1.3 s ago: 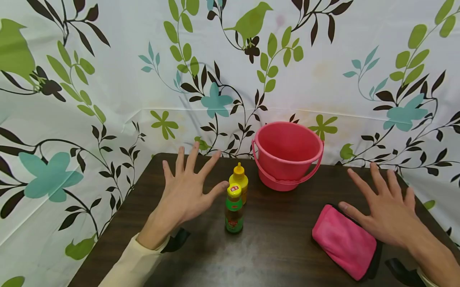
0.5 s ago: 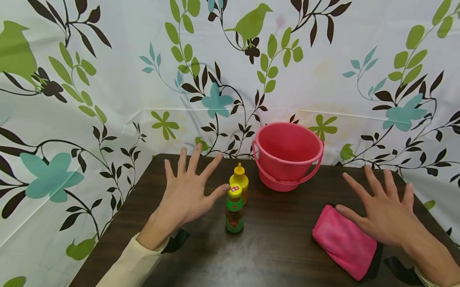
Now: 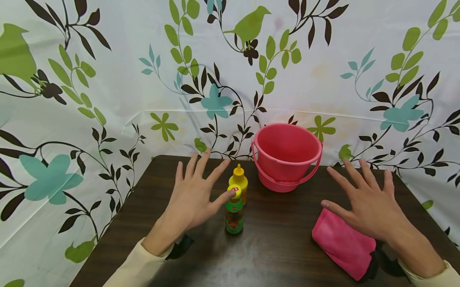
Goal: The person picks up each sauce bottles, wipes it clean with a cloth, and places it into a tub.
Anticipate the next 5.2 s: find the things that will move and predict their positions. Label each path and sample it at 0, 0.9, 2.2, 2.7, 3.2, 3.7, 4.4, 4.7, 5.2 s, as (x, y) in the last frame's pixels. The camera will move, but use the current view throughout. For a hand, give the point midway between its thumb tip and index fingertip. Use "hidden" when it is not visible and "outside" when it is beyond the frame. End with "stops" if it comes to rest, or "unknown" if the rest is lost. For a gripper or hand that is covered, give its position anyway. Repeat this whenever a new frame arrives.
green-labeled sauce bottle with yellow cap: (234, 212) (234, 209) (279, 219) stops
pink cloth: (345, 243) (345, 243) (345, 243) (345, 243) (341, 238) (340, 235) (343, 233) (347, 233) (349, 210)
left hand: (223, 176) (231, 194) (282, 206) (282, 208) (282, 211) stops
right hand: (317, 186) (248, 196) (305, 190) (315, 195) (311, 229) (308, 230) (315, 226) (327, 212) (348, 198)

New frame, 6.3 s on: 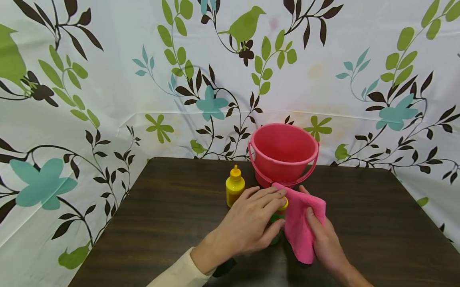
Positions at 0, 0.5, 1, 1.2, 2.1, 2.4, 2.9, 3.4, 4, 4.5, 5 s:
pink cloth: (303, 221) (295, 227) (293, 227) (292, 226) (284, 232) (286, 236) (287, 243) (289, 243) (293, 224) (301, 204) (302, 205)
right hand: (296, 196) (281, 199) (277, 195) (277, 195) (272, 208) (270, 219) (267, 228) (270, 229) (280, 211) (300, 188) (301, 185)

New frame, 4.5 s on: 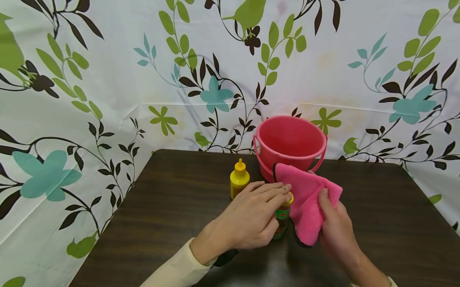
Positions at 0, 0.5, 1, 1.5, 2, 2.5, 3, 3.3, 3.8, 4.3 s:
pink cloth: (307, 201) (308, 202) (302, 212) (296, 216) (289, 224) (289, 234) (290, 232) (295, 233) (297, 215) (304, 201)
right hand: (306, 184) (308, 181) (296, 188) (287, 191) (273, 213) (267, 226) (272, 226) (277, 226) (287, 206) (300, 199)

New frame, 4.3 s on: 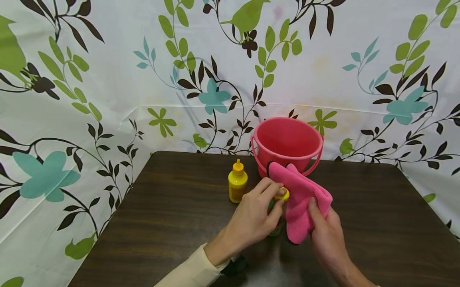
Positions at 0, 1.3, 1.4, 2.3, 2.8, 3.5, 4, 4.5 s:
pink cloth: (301, 200) (288, 212) (288, 215) (284, 222) (289, 222) (294, 209) (286, 207) (286, 206)
left hand: (277, 199) (276, 198) (276, 197) (275, 191) (275, 191) (275, 186) stops
right hand: (297, 198) (272, 199) (271, 202) (271, 220) (277, 202) (290, 196) (281, 186) (266, 194)

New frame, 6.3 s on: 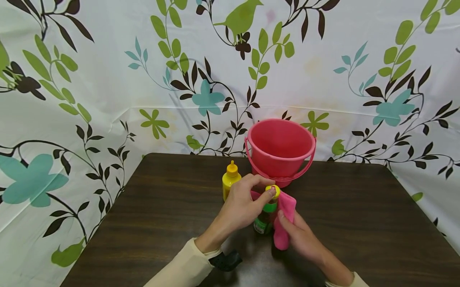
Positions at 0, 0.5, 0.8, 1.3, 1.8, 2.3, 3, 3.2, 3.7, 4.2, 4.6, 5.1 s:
pink cloth: (284, 216) (289, 206) (291, 205) (293, 206) (284, 207) (278, 210) (278, 218) (278, 219) (277, 220) (278, 219) (281, 219) (284, 202)
right hand: (267, 207) (279, 195) (283, 195) (289, 202) (276, 193) (266, 194) (260, 205) (260, 212) (263, 225) (263, 226) (267, 212) (274, 195)

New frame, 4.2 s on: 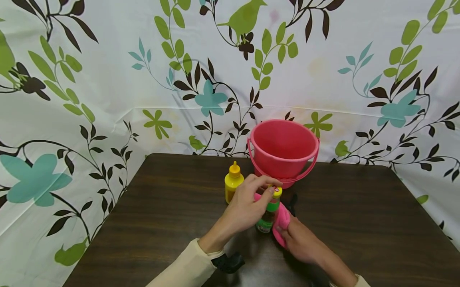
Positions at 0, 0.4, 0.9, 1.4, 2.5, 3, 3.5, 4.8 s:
pink cloth: (281, 220) (284, 220) (287, 204) (290, 193) (290, 204) (283, 206) (281, 215) (282, 222)
right hand: (266, 227) (270, 213) (277, 196) (288, 188) (283, 195) (270, 194) (265, 203) (265, 227)

